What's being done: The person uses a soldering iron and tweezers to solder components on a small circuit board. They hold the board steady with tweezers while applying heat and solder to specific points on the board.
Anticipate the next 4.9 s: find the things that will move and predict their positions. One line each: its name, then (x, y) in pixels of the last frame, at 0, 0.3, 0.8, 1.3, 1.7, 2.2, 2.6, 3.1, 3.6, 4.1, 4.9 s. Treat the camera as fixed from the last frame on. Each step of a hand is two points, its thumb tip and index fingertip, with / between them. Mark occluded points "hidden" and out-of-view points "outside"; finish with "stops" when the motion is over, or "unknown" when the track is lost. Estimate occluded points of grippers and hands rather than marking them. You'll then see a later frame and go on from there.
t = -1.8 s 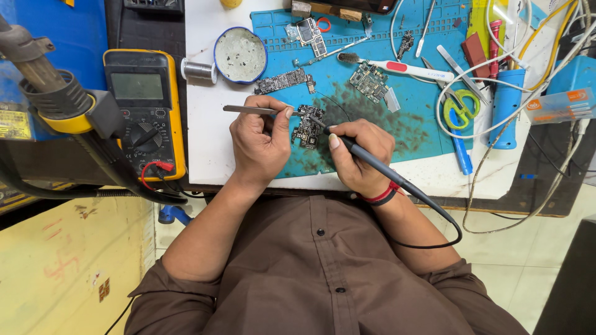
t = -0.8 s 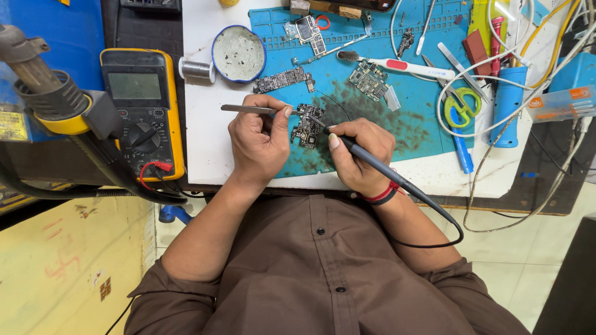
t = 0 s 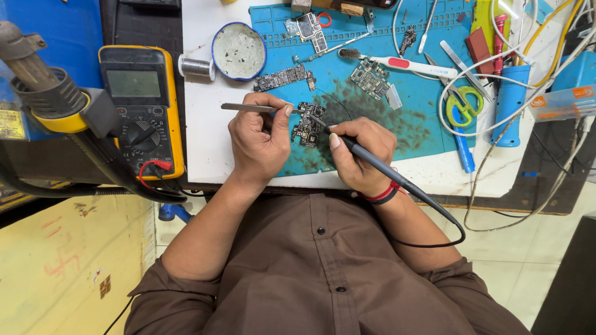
grey soldering iron: (370, 158) (370, 158) (369, 158) (369, 158) (368, 159) (367, 159) (367, 160) (367, 161) (369, 160) (369, 157) (336, 146)
metal tweezers: (260, 109) (259, 109) (259, 109) (259, 110) (259, 110) (258, 110) (259, 110) (259, 110) (259, 111) (259, 109) (243, 111)
left hand: (289, 104)/(280, 105) (288, 105)/(280, 105) (289, 105)/(281, 105) (289, 104)/(280, 105) (288, 105)/(280, 105) (288, 105)/(280, 105) (289, 105)/(281, 106) (288, 106)/(281, 106) (289, 105)/(281, 106) (288, 105)/(280, 105) (273, 105)/(263, 101)
right hand: (333, 133)/(335, 130) (333, 132)/(337, 128) (333, 131)/(337, 128) (333, 132)/(335, 129) (332, 133)/(333, 128) (332, 134)/(334, 130) (331, 135)/(333, 130) (332, 136)/(333, 130) (334, 134)/(336, 131) (335, 131)/(338, 125) (314, 131)/(325, 107)

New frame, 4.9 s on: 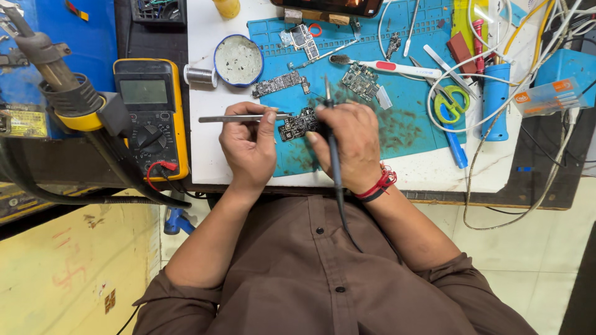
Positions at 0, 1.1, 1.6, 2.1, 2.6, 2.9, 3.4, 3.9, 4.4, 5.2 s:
grey soldering iron: (333, 149) (371, 158) stops
metal tweezers: (244, 118) (266, 124) stops
left hand: (272, 112)/(262, 108) (293, 122)/(284, 120) stops
right hand: (312, 135)/(321, 112) (334, 134)/(337, 135) stops

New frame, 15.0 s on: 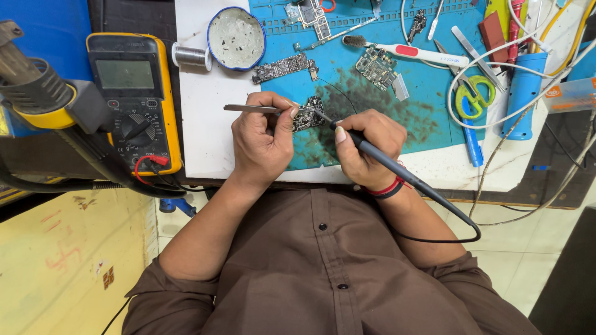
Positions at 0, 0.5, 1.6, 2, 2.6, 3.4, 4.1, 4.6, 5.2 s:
right hand: (340, 126)/(343, 126) (340, 127)/(343, 127) (340, 127)/(342, 127) (339, 126)/(342, 126) (340, 126)/(343, 126) (340, 126)/(343, 125) (340, 122)/(353, 110) (348, 123)/(352, 127) (344, 123)/(349, 127)

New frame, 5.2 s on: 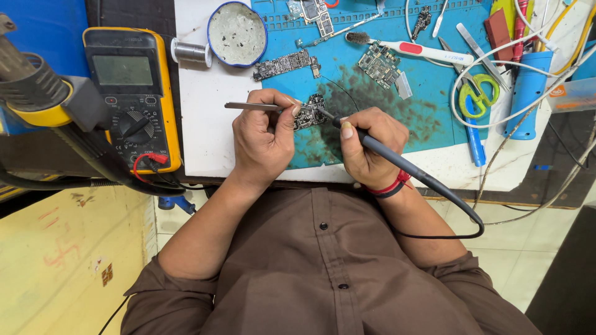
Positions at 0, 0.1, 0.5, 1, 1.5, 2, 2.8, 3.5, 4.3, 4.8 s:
grey soldering iron: (385, 152) (384, 152) (385, 151) (384, 152) (382, 153) (381, 153) (381, 154) (333, 143) (368, 141) (387, 159)
metal tweezers: (265, 107) (265, 107) (265, 107) (265, 107) (265, 109) (265, 108) (265, 108) (246, 103) (259, 99) (260, 103)
left hand: (295, 105)/(285, 101) (294, 105)/(285, 101) (295, 105)/(285, 101) (295, 105)/(285, 101) (294, 106)/(285, 102) (295, 106)/(285, 102) (295, 106)/(284, 101) (277, 96)/(265, 91) (292, 97)/(281, 94) (292, 101)/(281, 98)
right hand: (345, 121)/(350, 126) (345, 121)/(350, 125) (345, 121)/(349, 125) (344, 121)/(349, 125) (344, 122)/(347, 127) (342, 122)/(347, 127) (342, 122)/(345, 126) (322, 120)/(316, 96) (345, 116)/(362, 90) (346, 130)/(349, 131)

